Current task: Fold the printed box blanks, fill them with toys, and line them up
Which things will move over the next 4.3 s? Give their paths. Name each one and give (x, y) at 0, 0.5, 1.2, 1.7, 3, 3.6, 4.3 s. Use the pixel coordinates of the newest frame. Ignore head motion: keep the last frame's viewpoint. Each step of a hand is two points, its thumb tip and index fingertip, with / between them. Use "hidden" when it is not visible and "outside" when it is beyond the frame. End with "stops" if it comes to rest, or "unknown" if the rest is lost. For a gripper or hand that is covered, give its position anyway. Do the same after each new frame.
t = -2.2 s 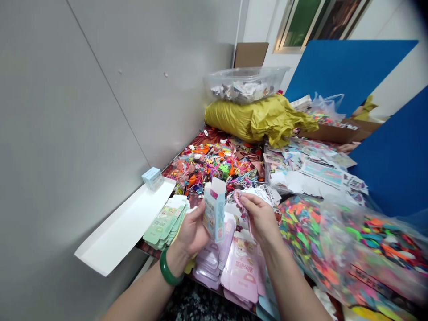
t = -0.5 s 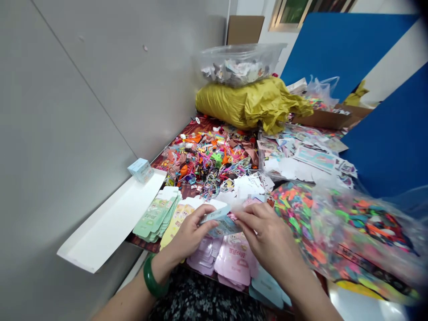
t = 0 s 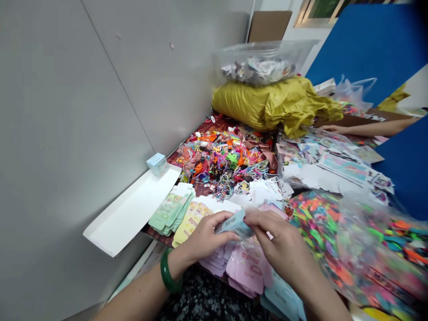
light blue printed box: (234, 225) (219, 216) (196, 227) (195, 221) (238, 231) (235, 236) (236, 237)
left hand: (239, 237)/(240, 221) (229, 229)/(232, 219) (202, 236)/(203, 229) (201, 232)/(200, 225) (227, 227)/(236, 220) (232, 240)/(236, 234) (230, 242)/(236, 236)
right hand: (255, 225)/(243, 226) (233, 226)/(225, 218) (224, 185)/(219, 188) (213, 189)/(211, 191) (244, 229)/(246, 231) (246, 243)/(239, 233) (248, 247)/(241, 238)

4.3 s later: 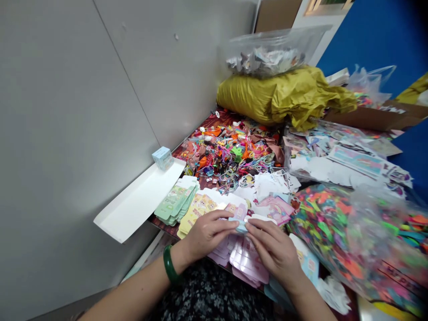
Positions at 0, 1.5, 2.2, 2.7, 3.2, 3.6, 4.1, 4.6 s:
light blue printed box: (239, 226) (159, 156) stops
light blue printed box: (302, 262) (302, 262) (302, 262) (302, 262) (302, 262) (300, 273) (294, 269) (256, 266)
left hand: (233, 230)/(240, 225) (168, 163)/(165, 157) unknown
right hand: (252, 236)/(244, 227) (307, 250)/(302, 246) unknown

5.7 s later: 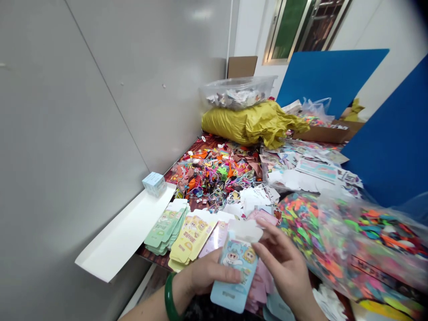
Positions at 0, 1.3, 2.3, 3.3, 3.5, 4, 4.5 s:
light blue printed box: (236, 267) (238, 264) (233, 239) (229, 229) (230, 236) (230, 239) (229, 242)
pink printed card: hidden (263, 215) (259, 217) (270, 205) (252, 212) (258, 219) (247, 222)
left hand: (241, 277)/(252, 262) (250, 278)/(255, 263) (226, 254)/(231, 238) (223, 238)/(226, 219) (228, 243)/(230, 221) (227, 244)/(230, 224) (224, 242)/(227, 226)
right hand: (255, 244)/(253, 230) (247, 252)/(238, 231) (266, 220)/(261, 217) (289, 201)/(291, 201) (275, 211)/(276, 212) (279, 219)/(279, 219) (263, 220)/(263, 223)

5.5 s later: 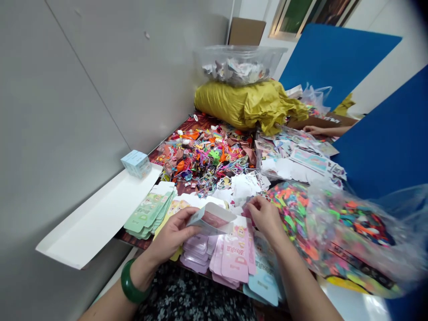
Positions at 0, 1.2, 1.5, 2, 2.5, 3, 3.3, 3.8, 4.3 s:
light blue printed box: (211, 220) (227, 229) (217, 219) (221, 222) (222, 222) (230, 232) (213, 225) (192, 235) (176, 225)
pink printed card: (214, 218) (220, 215) (222, 214) (227, 215) (228, 215) (224, 215) (221, 215) (200, 231) (184, 220)
small neon pink toy: hidden hidden hidden hidden (370, 208) (252, 211) hidden hidden hidden
left hand: (201, 228)/(203, 214) (219, 234)/(220, 217) (210, 223)/(210, 211) (215, 224)/(214, 211) (214, 225)/(214, 212) (224, 234)/(227, 219) (205, 231)/(209, 215) (182, 246)/(188, 233) (167, 234)/(173, 222)
right hand: (248, 207)/(246, 210) (250, 220)/(248, 219) (348, 211)/(342, 211) (336, 208)/(343, 215) (356, 206)/(367, 213) (253, 212)/(253, 218) (219, 210)/(217, 212) (198, 181)/(195, 184) (187, 182)/(187, 181)

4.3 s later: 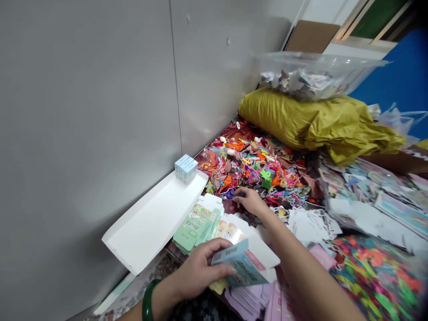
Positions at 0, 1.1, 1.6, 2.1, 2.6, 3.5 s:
light blue printed box: (245, 263) (237, 236) (230, 263) (239, 256) (270, 263) (330, 308)
pink printed card: (255, 260) hidden (232, 256) (241, 250) (268, 250) hidden
small teal toy: (235, 196) (248, 226) hidden hidden hidden hidden
tiny charm: hidden hidden hidden (246, 191) (285, 251) hidden
left hand: (237, 274)/(237, 256) (234, 244)/(234, 228) (234, 283)/(235, 249) (243, 274)/(241, 249) (270, 272)/(266, 252) (304, 282)/(311, 280)
right hand: (234, 197)/(233, 196) (255, 226)/(248, 230) (234, 199)/(230, 200) (246, 194)/(246, 197) (293, 257)/(283, 248) (316, 287)/(305, 280)

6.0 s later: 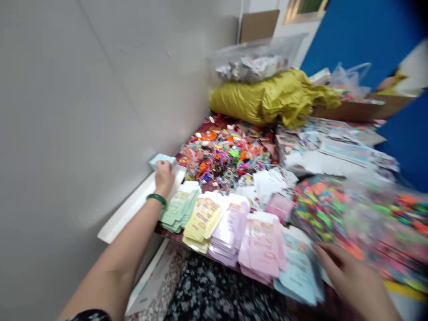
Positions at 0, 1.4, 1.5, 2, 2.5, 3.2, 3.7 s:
light blue printed box: (296, 263) (308, 255) (311, 249) (260, 249) (258, 242) (255, 244) (253, 245)
left hand: (173, 169)/(174, 167) (283, 283)/(283, 260) (288, 276)/(283, 252) (271, 284)/(291, 240) (269, 233)/(249, 204) (266, 244)/(259, 212) (264, 262)/(271, 245)

